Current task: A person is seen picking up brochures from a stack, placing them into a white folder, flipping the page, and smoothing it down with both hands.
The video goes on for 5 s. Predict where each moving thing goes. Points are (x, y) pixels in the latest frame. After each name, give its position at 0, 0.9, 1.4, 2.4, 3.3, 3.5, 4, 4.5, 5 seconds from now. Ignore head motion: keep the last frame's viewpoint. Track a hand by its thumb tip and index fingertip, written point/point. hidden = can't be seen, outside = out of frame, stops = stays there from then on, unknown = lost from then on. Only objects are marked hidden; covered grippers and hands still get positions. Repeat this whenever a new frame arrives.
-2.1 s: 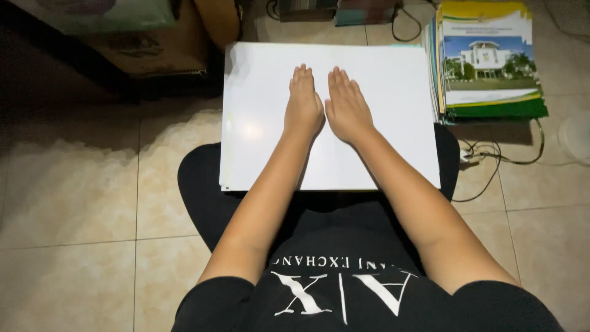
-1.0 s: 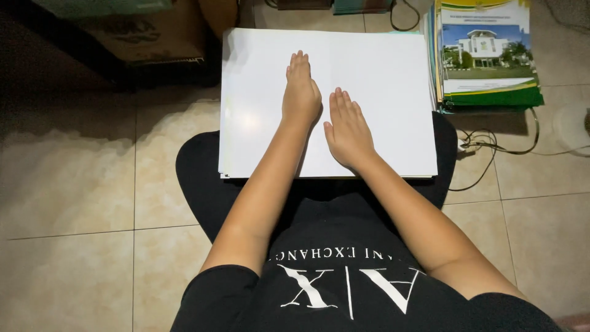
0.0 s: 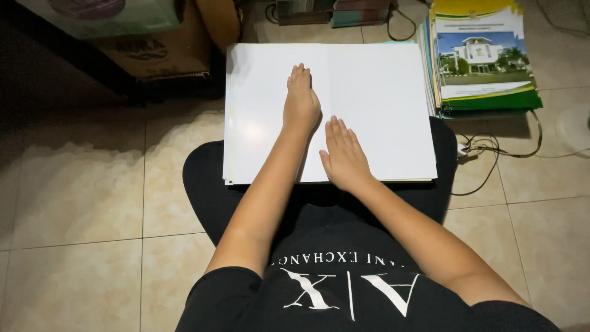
left hand: (305, 87)/(308, 71) (351, 151)/(350, 128) (343, 63)/(332, 45) (322, 101)/(318, 79) (318, 102)/(314, 79) (315, 104)/(312, 78) (346, 124)/(346, 100) (342, 63)/(332, 44) (313, 86)/(312, 61)
right hand: (322, 151)/(328, 124) (379, 97)/(389, 79) (379, 99)/(388, 80) (328, 70)/(336, 50) (323, 65)/(337, 46) (346, 53)/(366, 35) (381, 105)/(398, 88) (380, 107)/(395, 88) (358, 125)/(369, 100)

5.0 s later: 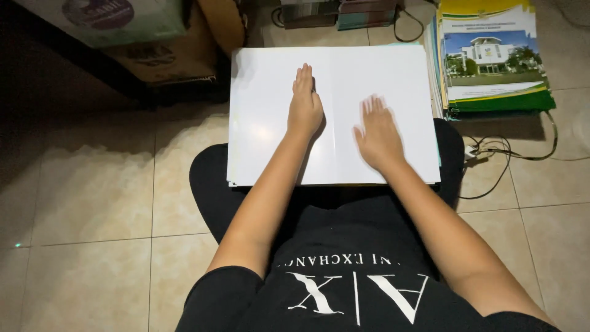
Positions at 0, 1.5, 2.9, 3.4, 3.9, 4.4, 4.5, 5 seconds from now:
yellow and green brochure with building photo and white inside: (493, 55) (493, 55) (493, 55) (487, 62) (488, 58) (476, 56) (393, 86) (383, 103)
left hand: (309, 92)/(308, 67) (317, 95)/(315, 75) (339, 104)/(335, 83) (325, 100)/(321, 79) (323, 99)/(322, 77) (325, 100)/(324, 83) (324, 99)/(324, 83) (331, 101)/(329, 82)
right hand: (355, 129)/(366, 103) (342, 66)/(355, 51) (374, 106)/(390, 89) (444, 110)/(460, 104) (448, 104)/(460, 102) (422, 128)/(426, 127) (385, 163)/(397, 146) (446, 139)/(445, 121)

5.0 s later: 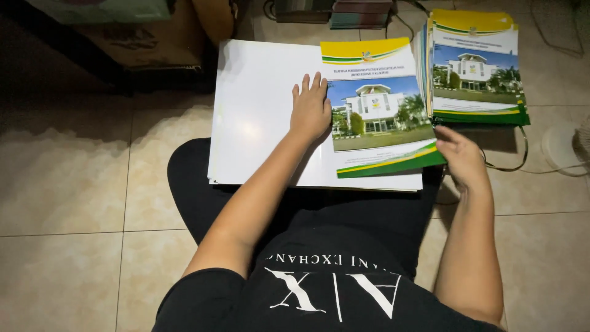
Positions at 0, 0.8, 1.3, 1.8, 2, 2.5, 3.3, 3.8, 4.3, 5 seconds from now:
yellow and green brochure with building photo and white inside: (380, 106) (374, 118) (373, 118) (366, 117) (368, 100) (324, 115) (316, 104) (321, 105) stops
left hand: (326, 100)/(324, 81) (335, 138)/(327, 95) (333, 139)/(328, 98) (334, 139)/(328, 99) (331, 139)/(327, 98) (227, 82)/(225, 61) (302, 95)/(303, 76) (297, 90)/(300, 70) (293, 93)/(293, 71) (334, 133)/(330, 109)
right hand: (437, 146)/(436, 128) (428, 167)/(429, 154) (426, 163)/(427, 151) (431, 122)/(412, 115) (387, 129)/(377, 119) (321, 149)/(326, 123) (317, 83)/(319, 60) (317, 143)/(323, 118) (331, 57)/(345, 37) (355, 102)/(370, 84)

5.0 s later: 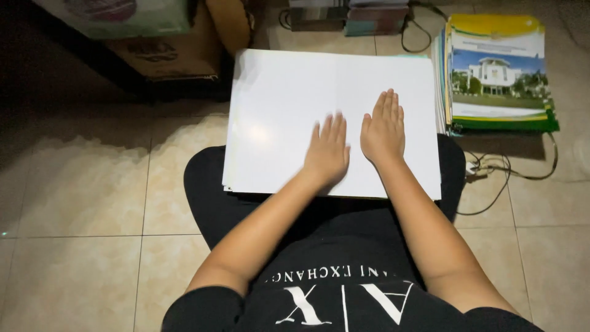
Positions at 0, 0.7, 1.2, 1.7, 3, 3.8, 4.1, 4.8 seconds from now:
left hand: (347, 147)/(343, 122) (321, 104)/(317, 84) (320, 102)/(312, 80) (320, 99)/(313, 79) (350, 142)/(347, 118) (332, 109)/(326, 86) stops
right hand: (368, 115)/(383, 96) (365, 115)/(377, 96) (329, 98)/(332, 73) (334, 142)/(339, 114) (376, 110)/(391, 92) (372, 117)/(388, 90) (439, 117)/(453, 105) (453, 116)/(457, 116)

